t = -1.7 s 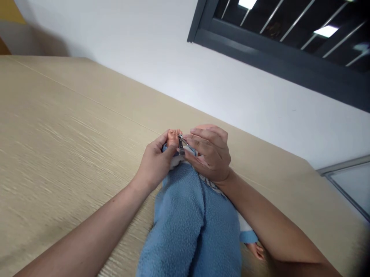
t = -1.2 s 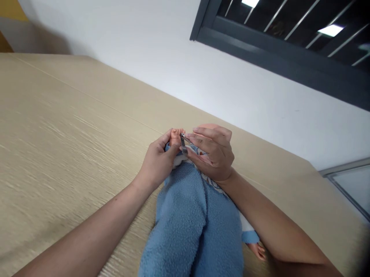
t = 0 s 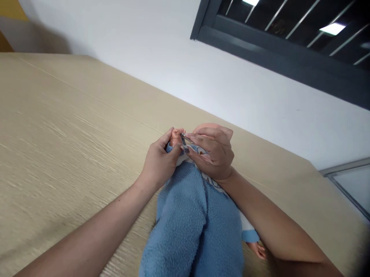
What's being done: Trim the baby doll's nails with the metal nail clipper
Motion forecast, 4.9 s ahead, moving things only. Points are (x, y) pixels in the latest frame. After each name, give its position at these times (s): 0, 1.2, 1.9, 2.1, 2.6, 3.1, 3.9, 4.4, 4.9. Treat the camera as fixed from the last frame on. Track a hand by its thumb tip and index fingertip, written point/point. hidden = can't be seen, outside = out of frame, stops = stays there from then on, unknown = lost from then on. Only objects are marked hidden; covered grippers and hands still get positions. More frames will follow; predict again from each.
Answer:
metal nail clipper: (185, 142) (184, 141) (185, 142) (185, 142) (185, 143) (185, 144) (188, 146) stops
left hand: (186, 137)/(187, 131) (185, 140)/(175, 123) (186, 141)/(176, 124) (185, 141)/(175, 124) (185, 140)/(177, 124) (186, 146)/(180, 125) (187, 145)/(186, 133) stops
right hand: (187, 145)/(191, 140) (186, 146)/(190, 140) (187, 146)/(191, 142) (186, 147)/(191, 141) (187, 147)/(191, 142) (188, 145)/(190, 146) (190, 150)/(194, 141) (191, 152)/(192, 145) (190, 153)/(199, 135)

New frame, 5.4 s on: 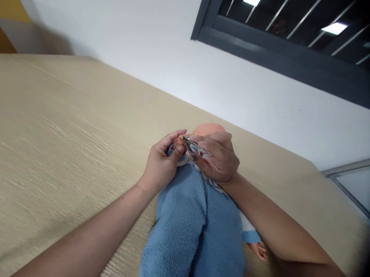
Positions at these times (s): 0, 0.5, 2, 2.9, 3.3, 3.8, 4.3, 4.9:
metal nail clipper: (190, 147) (190, 148) (292, 212) (295, 212) (289, 140) (233, 133) (224, 136) (219, 136)
baby doll in blue and white outfit: (195, 202) (195, 202) (184, 207) (192, 225) (198, 231) (198, 212) (200, 218) (202, 218)
left hand: (187, 145)/(187, 132) (187, 146)/(187, 131) (147, 140)/(148, 130) (264, 211)/(269, 209) (256, 185)/(230, 176) (224, 165)/(208, 158) (226, 168)/(211, 159) (219, 168)/(211, 163)
right hand: (192, 152)/(197, 141) (192, 154)/(194, 151) (309, 211)/(301, 210) (314, 213)/(300, 206) (330, 133)/(287, 119) (250, 133)/(231, 120) (237, 136)/(219, 123) (232, 138)/(216, 119)

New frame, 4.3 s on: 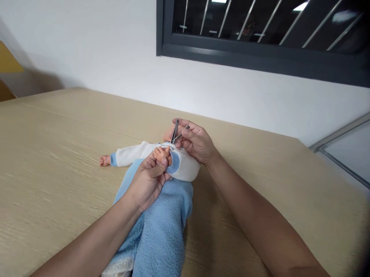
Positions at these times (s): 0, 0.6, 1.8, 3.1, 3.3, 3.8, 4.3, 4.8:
metal nail clipper: (176, 132) (176, 132) (176, 134) (179, 133) (179, 133) (181, 132) (186, 126) (196, 143)
baby doll in blue and white outfit: (157, 199) (160, 198) (165, 195) (164, 196) (162, 196) (162, 195) (158, 197) (154, 202)
left hand: (173, 155)/(169, 152) (172, 157)/(168, 155) (172, 157)/(172, 150) (175, 155)/(175, 151) (174, 155)/(177, 150) (176, 157)/(176, 149) (189, 173)/(188, 159) (190, 178)/(191, 165)
right hand: (180, 129)/(173, 122) (181, 131)/(172, 119) (181, 133)/(171, 122) (182, 132)/(174, 121) (182, 131)/(175, 120) (182, 128)/(176, 119) (182, 126)/(179, 111) (192, 134)/(191, 130)

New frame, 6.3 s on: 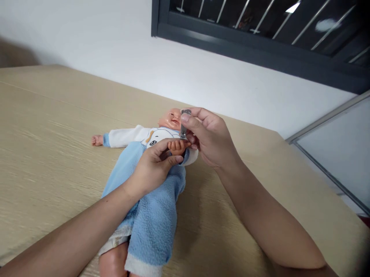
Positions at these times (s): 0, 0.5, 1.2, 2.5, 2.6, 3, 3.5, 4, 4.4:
metal nail clipper: (184, 124) (185, 124) (185, 124) (184, 128) (185, 128) (184, 129) (182, 132) stops
left hand: (188, 155)/(189, 147) (187, 156)/(188, 144) (189, 156)/(189, 146) (188, 161)/(189, 149) (188, 161)/(189, 150) (188, 162)/(190, 151) (188, 163)/(189, 156) stops
right hand: (178, 111)/(181, 114) (180, 111)/(186, 114) (179, 110)/(186, 115) (179, 117)/(174, 116) (179, 118)/(173, 116) (179, 120)/(172, 117) (179, 122)/(170, 123) stops

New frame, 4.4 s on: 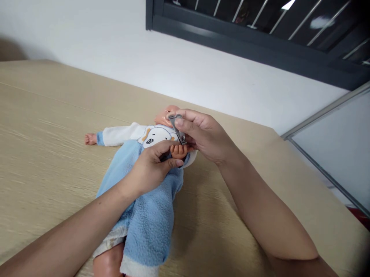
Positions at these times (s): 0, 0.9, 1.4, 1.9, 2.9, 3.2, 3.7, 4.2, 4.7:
metal nail clipper: (177, 129) (180, 121) (180, 121) (180, 121) (181, 122) (181, 122) (179, 126) stops
right hand: (176, 120)/(165, 121) (176, 107)/(174, 108) (177, 106)/(179, 110) (175, 109)/(181, 111) (175, 106)/(183, 111) (176, 108)/(181, 111) (175, 112)/(173, 114) (174, 114)/(173, 114) (172, 118)/(171, 117)

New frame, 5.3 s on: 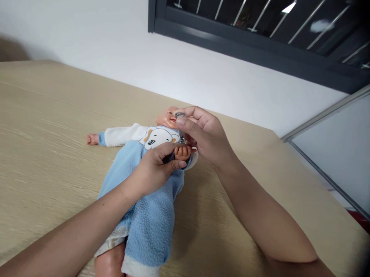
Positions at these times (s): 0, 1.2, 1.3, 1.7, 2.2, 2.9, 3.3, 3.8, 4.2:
left hand: (188, 162)/(190, 153) (186, 160)/(184, 157) (186, 159)/(184, 158) (187, 161)/(186, 158) (187, 161)/(185, 159) (187, 162)/(185, 160) (188, 162)/(184, 162) (189, 162)/(185, 162) (188, 164)/(190, 150)
right hand: (178, 116)/(174, 117) (172, 118)/(178, 116) (173, 118)/(179, 116) (173, 117)/(175, 116) (173, 117)/(176, 117) (172, 121)/(170, 121) (171, 121)/(170, 122) (172, 122)/(170, 121) (175, 116)/(173, 113)

